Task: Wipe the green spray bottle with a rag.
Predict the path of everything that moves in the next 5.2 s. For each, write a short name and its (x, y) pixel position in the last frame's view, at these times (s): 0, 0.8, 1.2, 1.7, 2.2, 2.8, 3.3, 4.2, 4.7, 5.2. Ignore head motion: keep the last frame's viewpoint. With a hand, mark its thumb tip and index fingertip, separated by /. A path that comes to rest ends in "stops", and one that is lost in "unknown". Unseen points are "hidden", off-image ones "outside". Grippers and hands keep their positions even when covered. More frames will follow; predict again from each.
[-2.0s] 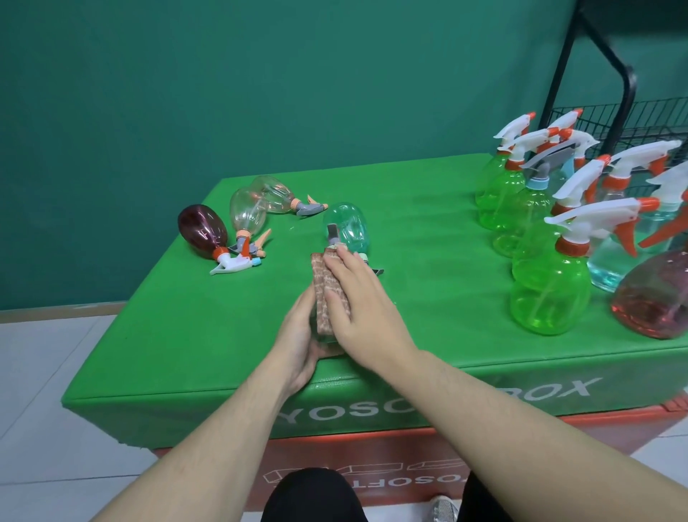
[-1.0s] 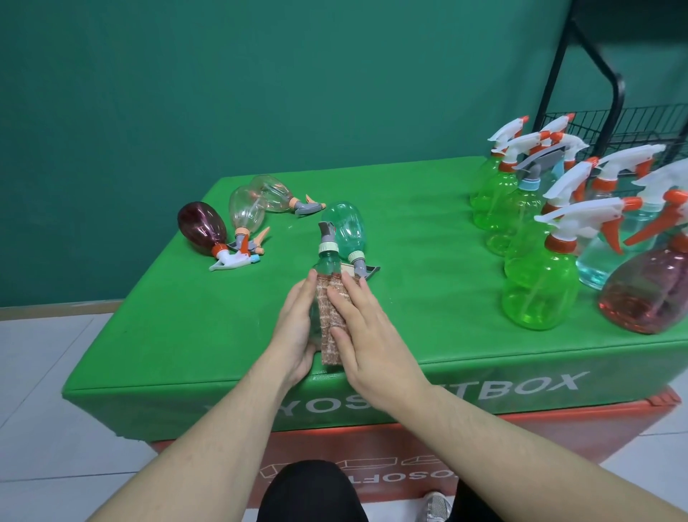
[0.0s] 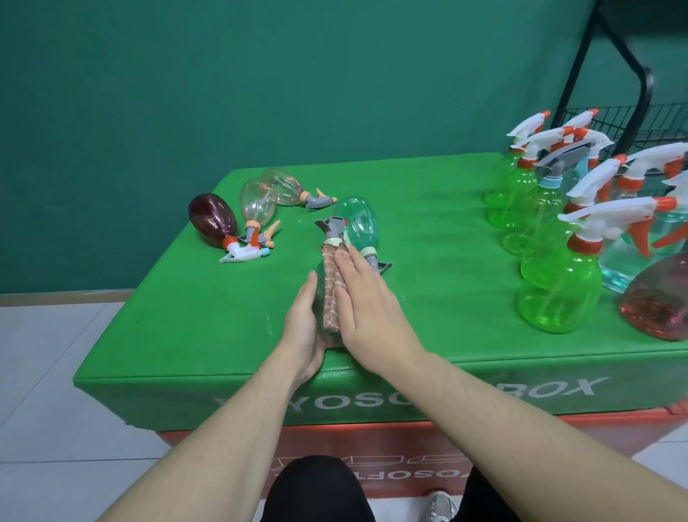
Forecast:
brown checked rag: (334, 288) (331, 304) (329, 271) (334, 294) (332, 308) (325, 263) (330, 300) (322, 260) (329, 285) (327, 307)
left hand: (318, 275)/(348, 274) (325, 272)/(347, 276) (319, 273)/(339, 270) (316, 275)/(336, 273) (323, 268)/(328, 275) (318, 274)/(339, 274) (314, 269)/(338, 275) (320, 273)/(340, 272) (321, 272)/(337, 269) (323, 272)/(331, 276)
right hand: (339, 286)/(337, 254) (337, 308)/(333, 270) (335, 264)/(333, 239) (340, 296)/(337, 261) (338, 316)/(336, 275) (332, 255)/(330, 233) (336, 304)/(330, 265) (329, 252)/(329, 227) (334, 283)/(333, 250) (332, 313)/(329, 270)

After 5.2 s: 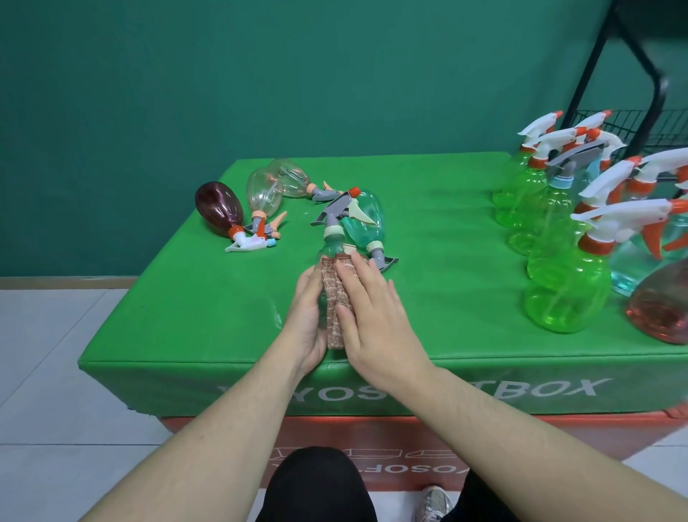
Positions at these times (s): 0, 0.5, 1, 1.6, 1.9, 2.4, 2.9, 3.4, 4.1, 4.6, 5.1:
green spray bottle with grey head and orange nozzle: (331, 271) (333, 284) (325, 277) (342, 276) (344, 277) (330, 275) (341, 274) (340, 278) (342, 277) (340, 282) (331, 276)
brown checked rag: (335, 298) (330, 260) (333, 285) (354, 290) (350, 259) (338, 285) (348, 295) (347, 264) (350, 298) (343, 258) (340, 291)
left hand: (331, 263)/(338, 268) (333, 263)/(360, 269) (317, 267)/(351, 267) (345, 266)/(354, 270) (347, 271)/(362, 274) (326, 270)/(357, 273) (334, 269)/(362, 276) (325, 269)/(340, 262) (342, 267)/(346, 266) (328, 270)/(348, 270) (318, 263)/(329, 267)
right hand: (341, 304)/(338, 262) (336, 250)/(333, 225) (340, 279)/(337, 248) (360, 286)/(361, 249) (357, 251)/(354, 229) (346, 282)/(345, 248) (353, 295)/(354, 254) (357, 252)/(350, 232) (355, 301)/(359, 258) (349, 251)/(352, 227) (348, 289)/(349, 252)

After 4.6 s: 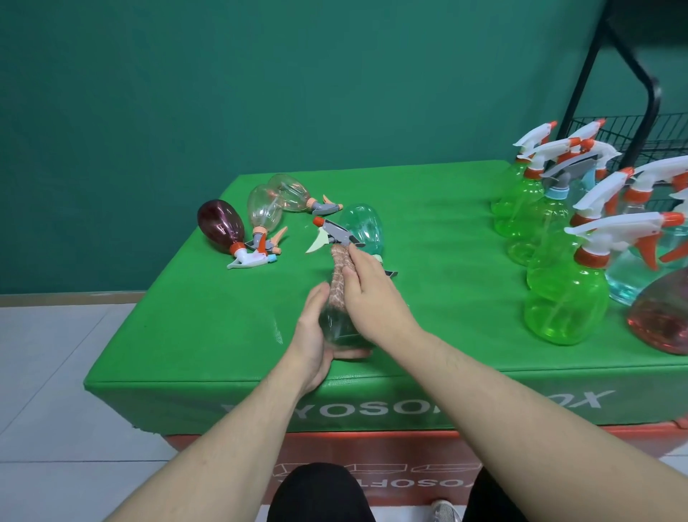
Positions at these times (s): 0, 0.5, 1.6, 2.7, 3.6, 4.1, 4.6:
green spray bottle with grey head and orange nozzle: (339, 298) (330, 292) (340, 289) (420, 246) (466, 177) (477, 184) (476, 187)
brown checked rag: (341, 274) (338, 308) (350, 281) (460, 326) (455, 234) (456, 241) (446, 245)
left hand: (327, 286)/(347, 285) (317, 279)/(328, 282) (335, 287)/(348, 278) (457, 264)/(400, 232) (487, 188)/(451, 168) (498, 202)/(459, 179) (435, 212)/(436, 206)
right hand: (347, 268)/(349, 243) (346, 306)/(346, 269) (359, 269)/(352, 248) (471, 271)/(458, 275) (456, 238)/(458, 218) (459, 243)/(460, 225) (447, 249)/(446, 232)

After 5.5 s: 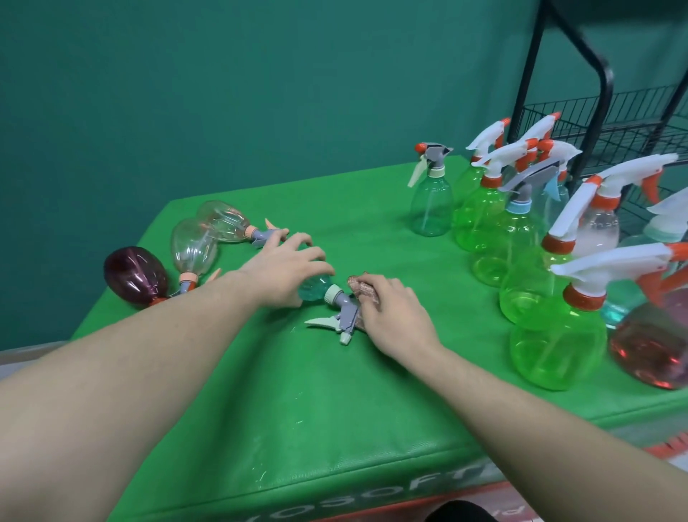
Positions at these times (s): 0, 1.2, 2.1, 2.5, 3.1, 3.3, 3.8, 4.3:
green spray bottle with grey head and pale nozzle: (312, 286) (260, 400) (261, 401) (261, 390) (250, 385) (257, 386) (258, 387) (251, 385)
brown checked rag: (363, 291) (308, 411) (296, 405) (301, 404) (295, 422) (304, 418) (303, 375) (322, 408)
left hand: (299, 293)/(333, 269) (259, 449)/(268, 362) (260, 450)/(266, 369) (262, 436)/(266, 357) (260, 435)/(263, 359) (261, 429)/(263, 357) (266, 430)/(264, 356) (265, 424)/(258, 356)
right hand: (364, 293)/(359, 277) (305, 420)/(296, 381) (289, 394)/(314, 390) (316, 414)/(292, 378) (312, 473)/(286, 426) (319, 444)/(303, 384) (310, 368)/(299, 332) (335, 412)/(321, 361)

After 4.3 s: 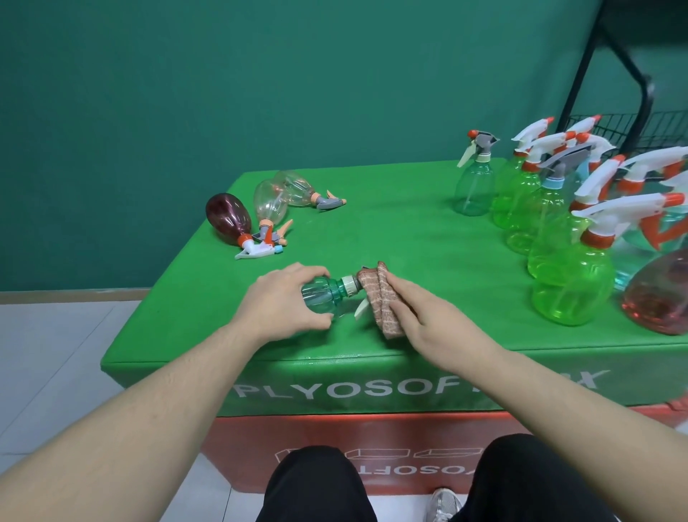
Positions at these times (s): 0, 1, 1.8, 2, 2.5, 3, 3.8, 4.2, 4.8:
green spray bottle with grey head and pale nozzle: (319, 296) (313, 289) (340, 294) (346, 293) (334, 297) (334, 300) (337, 303) (348, 295) (354, 297)
brown checked rag: (382, 300) (378, 282) (395, 259) (379, 248) (340, 242) (315, 236) (329, 242) (356, 240) (345, 240)
left hand: (334, 313)/(332, 268) (332, 305)/(324, 264) (348, 271)/(342, 253) (355, 264)/(347, 253) (335, 272)/(335, 264) (332, 272)/(340, 272) (338, 272)/(334, 266) (356, 263)/(338, 252) (368, 268)/(349, 248)
right hand: (392, 301)/(383, 269) (387, 267)/(375, 253) (409, 237)/(396, 230) (392, 235)/(380, 224) (348, 247)/(342, 229) (326, 249)/(318, 226) (338, 251)/(336, 230) (365, 243)/(353, 232) (358, 248)/(345, 237)

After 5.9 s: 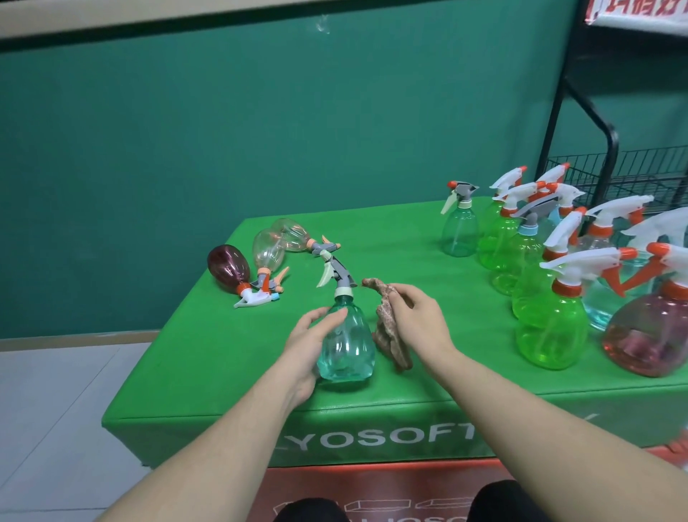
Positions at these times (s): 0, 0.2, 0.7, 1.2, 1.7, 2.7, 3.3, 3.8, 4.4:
green spray bottle with grey head and pale nozzle: (346, 335) (353, 332) (350, 331) (353, 330) (357, 331) (365, 320) (356, 323) (356, 322) (346, 325)
brown checked rag: (388, 324) (387, 323) (375, 310) (365, 295) (373, 299) (377, 286) (348, 287) (346, 281) (337, 292)
left hand: (349, 313)/(337, 310) (349, 309)/(350, 306) (343, 312)/(345, 305) (351, 309)/(348, 299) (356, 304)/(351, 300) (371, 300)/(370, 310) (341, 299)/(369, 307) (342, 310)/(362, 317) (326, 308)/(357, 309)
right hand: (393, 291)/(385, 286) (392, 291)/(384, 290) (373, 300)/(363, 301) (364, 292)/(351, 298) (377, 292)/(363, 298) (384, 291)/(371, 278) (359, 296)/(350, 279) (354, 289)/(344, 272) (345, 297)/(336, 281)

